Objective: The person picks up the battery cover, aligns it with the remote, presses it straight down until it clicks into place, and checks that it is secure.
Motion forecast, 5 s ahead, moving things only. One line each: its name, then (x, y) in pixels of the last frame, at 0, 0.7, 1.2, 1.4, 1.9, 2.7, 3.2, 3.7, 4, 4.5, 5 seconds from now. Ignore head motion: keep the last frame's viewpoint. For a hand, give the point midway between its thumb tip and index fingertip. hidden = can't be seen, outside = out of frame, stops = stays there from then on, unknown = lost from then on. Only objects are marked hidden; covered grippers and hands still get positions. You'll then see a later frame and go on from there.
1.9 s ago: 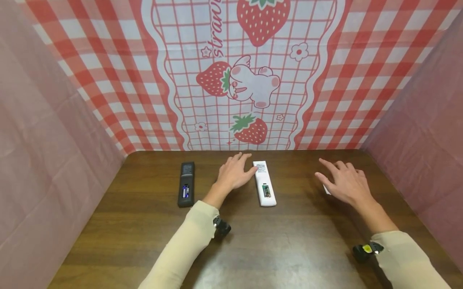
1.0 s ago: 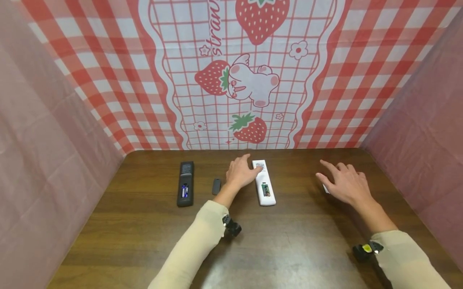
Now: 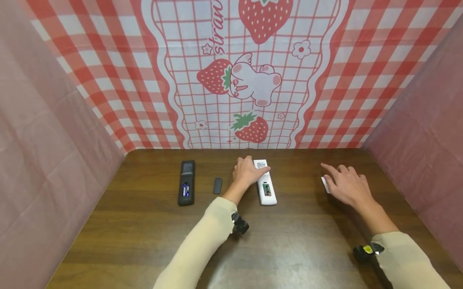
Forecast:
right hand: (326, 170) (328, 174) (328, 176) (328, 177) stops

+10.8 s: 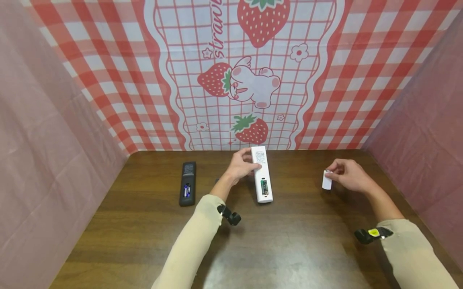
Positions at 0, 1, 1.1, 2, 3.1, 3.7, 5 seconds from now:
white remote control: (262, 174) (260, 171) (259, 171) (257, 170) (254, 170) (250, 170) (248, 169)
white battery cover: (327, 180) (324, 177) (322, 177) (315, 175) (303, 171) (297, 168) (288, 169)
left hand: (262, 159) (260, 155) (259, 155) (256, 154) (254, 154) (252, 155) (249, 152)
right hand: (329, 174) (326, 171) (326, 171) (318, 169) (308, 165) (301, 162) (292, 163)

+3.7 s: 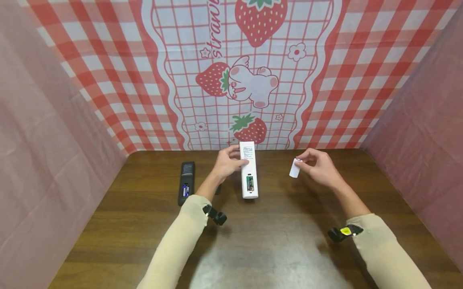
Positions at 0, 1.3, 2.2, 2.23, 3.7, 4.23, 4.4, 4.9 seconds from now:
white battery cover: (295, 168) (286, 169) (285, 169) (285, 169) (279, 171) (277, 171) stops
right hand: (299, 162) (290, 162) (290, 162) (290, 162) (283, 165) (282, 165) stops

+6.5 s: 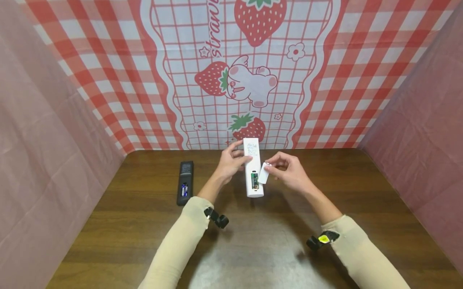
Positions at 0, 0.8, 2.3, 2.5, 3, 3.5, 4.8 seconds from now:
white battery cover: (264, 173) (260, 176) (257, 180) stops
right hand: (270, 166) (266, 169) (261, 173) (260, 173) (259, 173) (258, 172) (265, 159)

